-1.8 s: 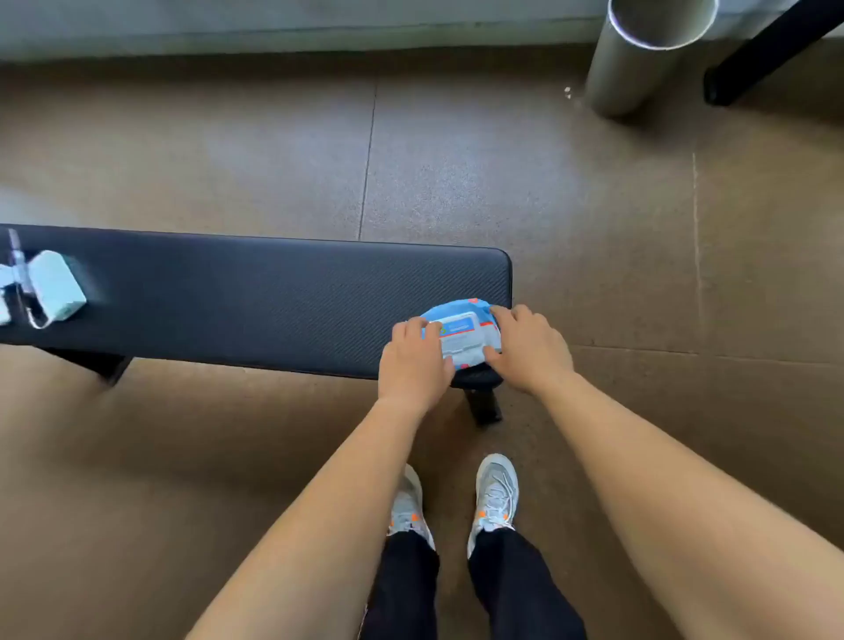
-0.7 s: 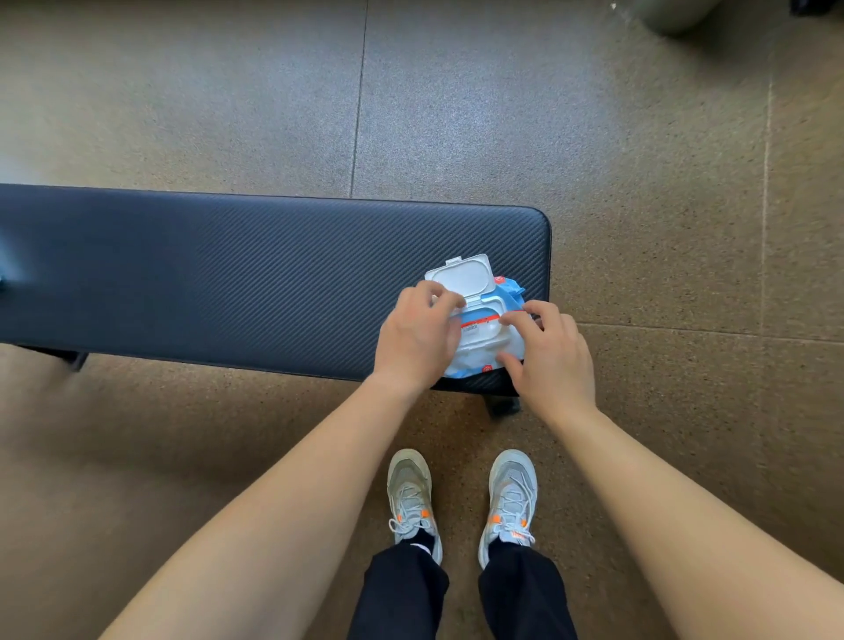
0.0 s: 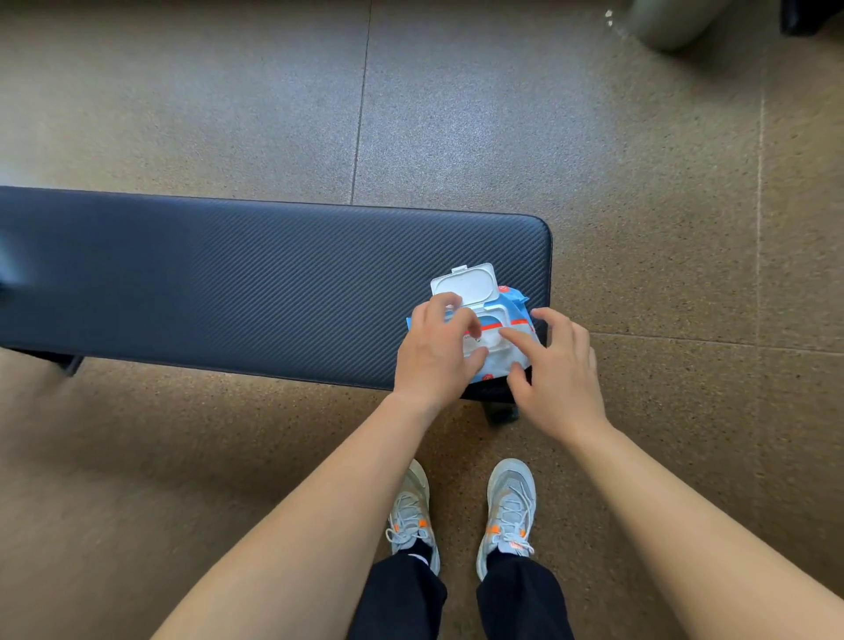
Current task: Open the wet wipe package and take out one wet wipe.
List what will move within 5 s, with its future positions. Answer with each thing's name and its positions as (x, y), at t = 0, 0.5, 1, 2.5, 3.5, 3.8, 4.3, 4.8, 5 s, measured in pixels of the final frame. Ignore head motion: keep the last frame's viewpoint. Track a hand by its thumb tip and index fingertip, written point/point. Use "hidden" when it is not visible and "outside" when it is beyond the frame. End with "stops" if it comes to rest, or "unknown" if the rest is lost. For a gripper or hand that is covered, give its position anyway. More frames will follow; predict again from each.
blue and white wet wipe package: (484, 334) (478, 336) (462, 334) (460, 336) (472, 330) (471, 331) (473, 338) stops
white wet wipe: hidden hidden hidden (460, 342) (489, 328) (504, 317) (478, 304) (466, 290) (465, 279)
left hand: (481, 350)/(470, 337) (470, 348)/(470, 331) (451, 354)/(433, 348) (452, 352)/(448, 329) (457, 347)/(448, 321) (471, 338)/(457, 312) (464, 298)/(463, 285) (441, 262)/(428, 232) (422, 258)/(409, 237)
right hand: (516, 369)/(505, 333) (486, 377)/(468, 342) (472, 342)/(478, 338) (472, 334)/(475, 329) (514, 312)/(511, 310) (529, 305)/(528, 308) (502, 310)/(509, 282) (497, 290)/(514, 271) (493, 293)/(492, 241)

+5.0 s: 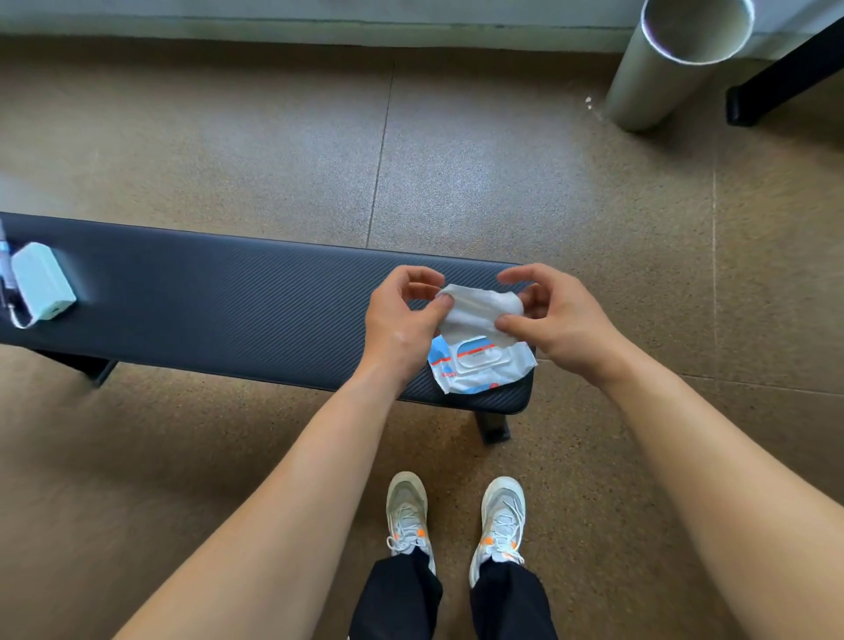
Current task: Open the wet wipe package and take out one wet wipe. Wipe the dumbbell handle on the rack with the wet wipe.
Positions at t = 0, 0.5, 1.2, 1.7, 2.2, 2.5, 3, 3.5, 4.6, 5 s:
blue and white wet wipe package: (480, 356) (480, 356) (478, 352) (484, 350) (484, 347) (491, 349) (611, 454) (611, 454) hidden hidden
white wet wipe: (477, 314) (479, 313) (502, 392) (523, 399) (544, 406) (559, 428) outside hidden hidden hidden
left hand: (447, 298)/(440, 284) (435, 302)/(440, 295) (459, 380)/(464, 353) (461, 342)/(434, 295) (467, 390)/(479, 355) (489, 401)/(487, 355) (758, 595)/(716, 529) unknown
right hand: (496, 325)/(496, 289) (516, 301)/(514, 302) (501, 379)/(487, 359) (502, 375)/(491, 343) (555, 400)/(548, 385) (576, 416)/(561, 396) outside unknown

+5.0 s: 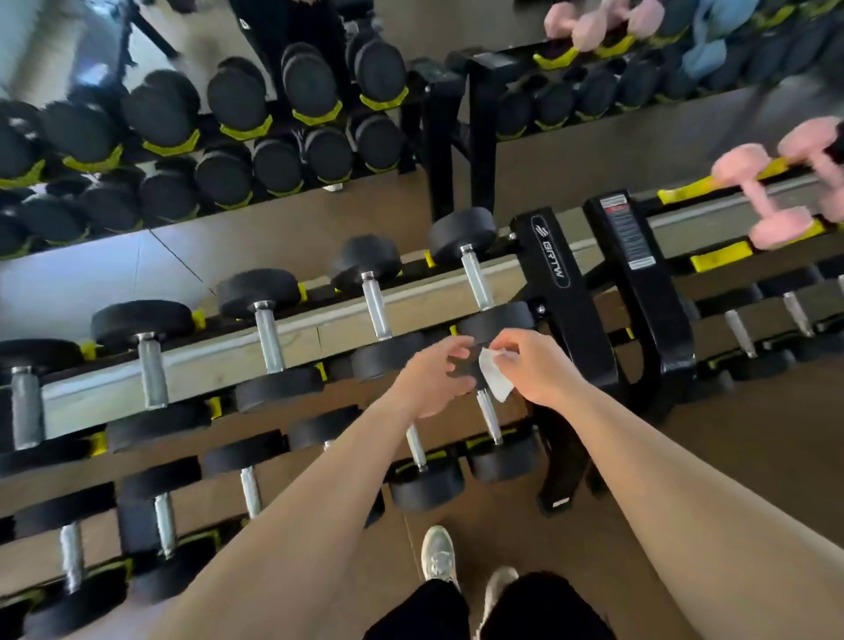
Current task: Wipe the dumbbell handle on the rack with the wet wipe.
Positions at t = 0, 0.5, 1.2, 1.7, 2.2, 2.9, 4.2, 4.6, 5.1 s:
white wet wipe: (496, 373) (498, 287) (475, 277) (481, 272) (471, 269) (472, 270) (483, 272) (485, 279) (486, 281)
left hand: (471, 381)/(471, 346) (485, 278)/(484, 276) (459, 275)/(453, 271) (481, 272)/(472, 271) (467, 268)/(468, 268) (464, 266)/(468, 262) (478, 273)/(475, 270) (483, 282)/(479, 281) (486, 283)/(482, 284)
right hand: (502, 353)/(491, 351) (503, 277)/(502, 266) (489, 272)/(487, 268) (500, 272)/(491, 271) stops

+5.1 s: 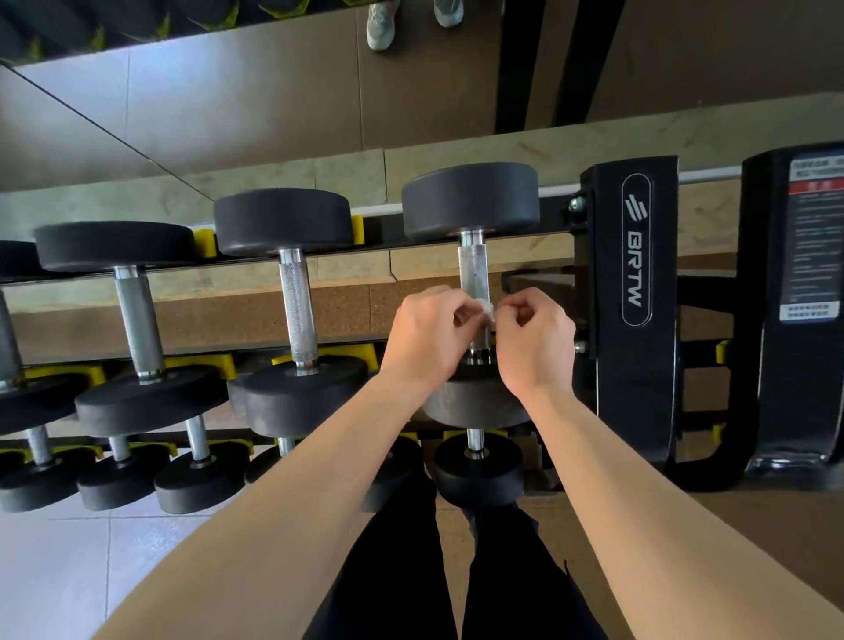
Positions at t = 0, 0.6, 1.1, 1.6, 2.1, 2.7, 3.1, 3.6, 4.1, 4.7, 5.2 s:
white wet wipe: (484, 309) (482, 337) (483, 314) (479, 262) (461, 256) (461, 291) (470, 252) (491, 276) (504, 283) (478, 267) (480, 265)
left hand: (481, 314)/(477, 312) (479, 334)/(472, 331) (478, 310)/(475, 306) (470, 265)/(468, 258) (453, 254)/(451, 247) (454, 296)/(456, 292) (459, 255)/(457, 247) (481, 273)/(480, 268) (460, 291)/(469, 284) (445, 289)/(456, 286) (440, 312)/(447, 311)
right hand: (509, 305)/(497, 306) (509, 306)/(496, 305) (513, 306)/(498, 308) (513, 307)/(498, 307) (514, 305)/(497, 306) (510, 303)/(495, 305) (515, 305)/(499, 307) (513, 302)/(500, 302) (504, 277)/(522, 255) (483, 275)/(482, 266) (484, 269)/(485, 264)

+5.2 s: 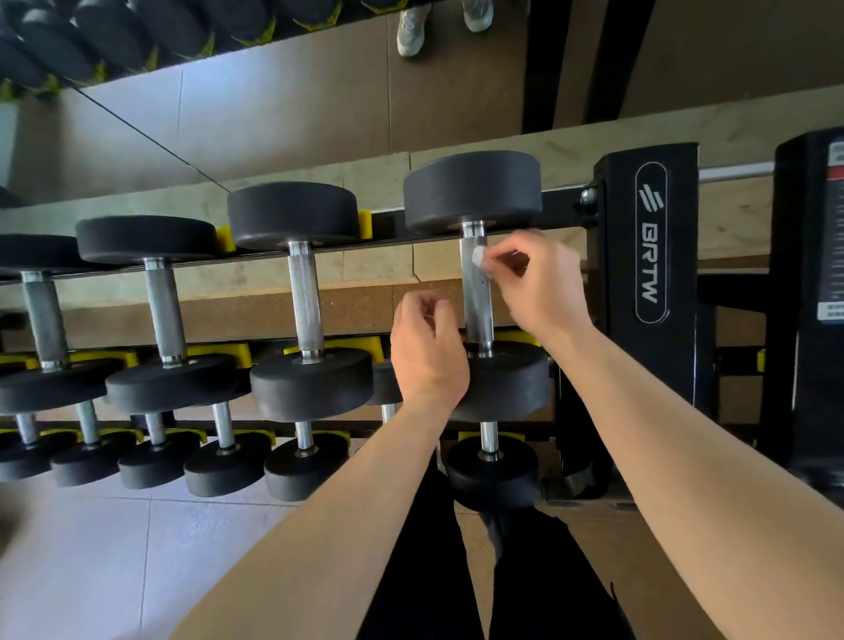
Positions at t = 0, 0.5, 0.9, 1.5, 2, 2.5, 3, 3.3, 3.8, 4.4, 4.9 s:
white wet wipe: (480, 257) (481, 319) (478, 279) (471, 264) (474, 256) (477, 301) (485, 260) (479, 239) (491, 274) (475, 252) (470, 324)
left hand: (438, 304)/(446, 303) (443, 305)/(450, 302) (442, 306)/(451, 305) (439, 305)/(449, 304) (440, 306)/(448, 303) (442, 307)/(451, 304) (440, 306)/(447, 305) (441, 306)/(448, 305) (442, 305)/(451, 302) (441, 305)/(450, 304) (455, 318)/(469, 306)
right hand: (485, 261)/(486, 256) (484, 325)/(483, 318) (483, 284)/(485, 275) (479, 255)/(478, 245) (483, 254)/(485, 246) (483, 312)/(484, 303) (481, 263)/(486, 248) (491, 234)/(489, 231) (494, 273)/(494, 273) (485, 244)/(484, 240) (478, 320)/(475, 308)

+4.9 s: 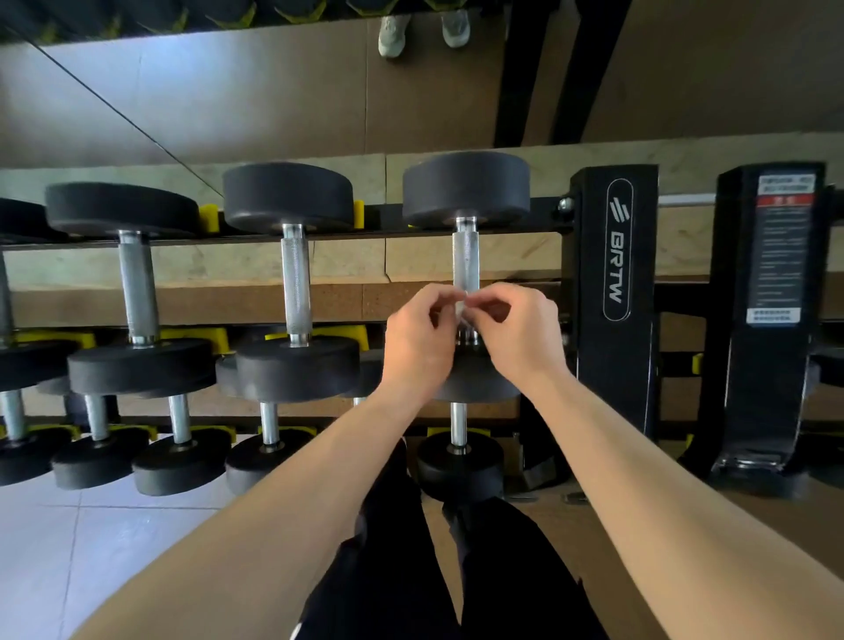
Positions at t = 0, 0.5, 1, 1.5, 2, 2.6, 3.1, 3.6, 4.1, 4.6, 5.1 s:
white wet wipe: (462, 311) (452, 253) (465, 283) (473, 291) (478, 299) (466, 300) (454, 288) (454, 303) (392, 342) (289, 351) (246, 289)
left hand: (448, 305)/(462, 294) (454, 253)/(443, 235) (462, 283)/(459, 279) (468, 289)/(469, 285) (475, 297)/(477, 294) (463, 298)/(462, 291) (449, 287)/(450, 281) (449, 297)/(449, 291) (388, 338)/(387, 328) (279, 349)/(274, 339) (239, 288)/(239, 275)
right hand: (470, 308)/(467, 296) (495, 299)/(487, 294) (503, 305)/(484, 311) (502, 305)/(483, 314) (504, 304)/(483, 316) (504, 305)/(485, 315) (503, 304)/(484, 315) (502, 305)/(484, 317) (474, 300)/(468, 312) (281, 351)/(287, 341) (245, 295)/(244, 288)

